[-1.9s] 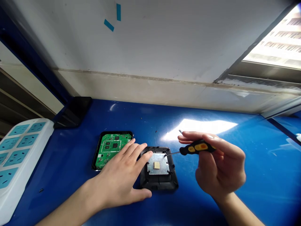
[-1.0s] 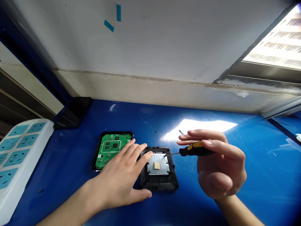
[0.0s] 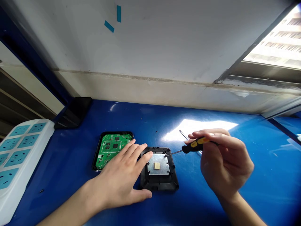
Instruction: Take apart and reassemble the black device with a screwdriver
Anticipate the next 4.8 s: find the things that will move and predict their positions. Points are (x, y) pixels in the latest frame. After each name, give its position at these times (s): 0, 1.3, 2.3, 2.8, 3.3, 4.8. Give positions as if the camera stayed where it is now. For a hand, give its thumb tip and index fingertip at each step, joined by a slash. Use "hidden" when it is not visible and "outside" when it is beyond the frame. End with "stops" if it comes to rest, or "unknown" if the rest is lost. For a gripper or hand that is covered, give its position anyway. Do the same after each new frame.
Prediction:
black and yellow screwdriver: (193, 146) (196, 144) (197, 140) (187, 146) (196, 152) (197, 158)
small black screw: (166, 156) (165, 156) (160, 145) stops
right hand: (204, 143)/(208, 136) (213, 142)/(211, 132) (208, 139)/(224, 131) (191, 147)/(202, 141) (205, 151)/(219, 141) (207, 158)/(218, 148)

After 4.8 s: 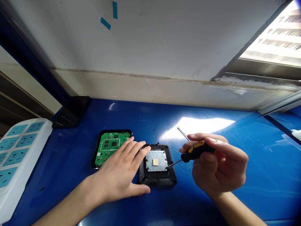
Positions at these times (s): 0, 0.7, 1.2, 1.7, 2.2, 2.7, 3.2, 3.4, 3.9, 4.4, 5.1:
black and yellow screwdriver: (193, 153) (191, 151) (191, 155) (191, 155) (190, 154) (188, 155) (190, 164) (190, 163) (193, 166) (192, 160) (192, 159)
right hand: (202, 153)/(213, 142) (205, 152)/(208, 141) (207, 157)/(210, 148) unknown

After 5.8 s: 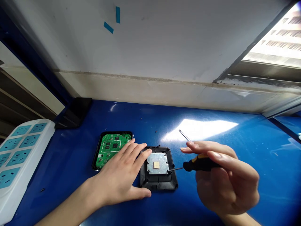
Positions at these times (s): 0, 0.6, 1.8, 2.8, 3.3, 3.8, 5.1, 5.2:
black and yellow screwdriver: (195, 164) (196, 164) (196, 164) (196, 166) (197, 170) (196, 164) (195, 148) (190, 145)
small black screw: (169, 171) (169, 172) (169, 171) (169, 171) (169, 171) (169, 171) (159, 145) (157, 142)

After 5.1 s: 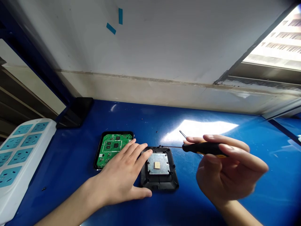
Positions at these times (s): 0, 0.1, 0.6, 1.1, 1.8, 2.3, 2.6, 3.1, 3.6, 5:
black and yellow screwdriver: (197, 148) (191, 146) (178, 150) (180, 152) (184, 165) (181, 161) (181, 162) (180, 161) (175, 161) (156, 155)
right hand: (204, 154)/(227, 149) (197, 152)/(217, 149) (181, 155)/(189, 153) (184, 157)/(196, 155) (201, 173)/(212, 165) (197, 169)/(204, 163) (196, 170)/(205, 164) (195, 168)/(203, 162) (185, 189)/(187, 161) (163, 154)/(152, 143)

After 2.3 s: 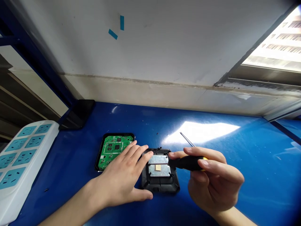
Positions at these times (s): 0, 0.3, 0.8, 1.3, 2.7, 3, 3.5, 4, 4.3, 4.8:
black and yellow screwdriver: (182, 163) (181, 163) (181, 163) (175, 163) (157, 157) (159, 158) (160, 154) (158, 157) (160, 159) (159, 152)
right hand: (197, 171)/(204, 164) (197, 172)/(205, 166) (195, 170)/(202, 164) (185, 190)/(187, 163) (163, 155)/(153, 145) (168, 164)/(159, 148) (172, 152)/(164, 143) (165, 155)/(161, 151) (166, 164)/(161, 152) (166, 151)/(161, 139)

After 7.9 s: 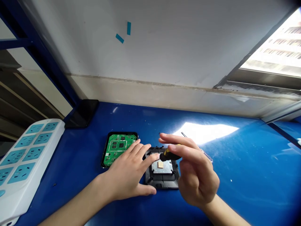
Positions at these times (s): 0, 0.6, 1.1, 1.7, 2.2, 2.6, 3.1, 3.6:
black and yellow screwdriver: (168, 155) (169, 155) (169, 155) (169, 155) (171, 156) (172, 153) (188, 138) (178, 139)
left hand: (154, 193)/(158, 156) (153, 193)/(158, 156) (153, 193)/(157, 156) (153, 193)/(155, 158) (153, 194)/(153, 160) stops
right hand: (182, 160)/(168, 149) (180, 163)/(170, 149) (180, 160)/(173, 146) (178, 163)/(171, 149) (180, 160)/(173, 148) (185, 155)/(178, 140) (195, 133)/(201, 123) (183, 139)/(186, 131)

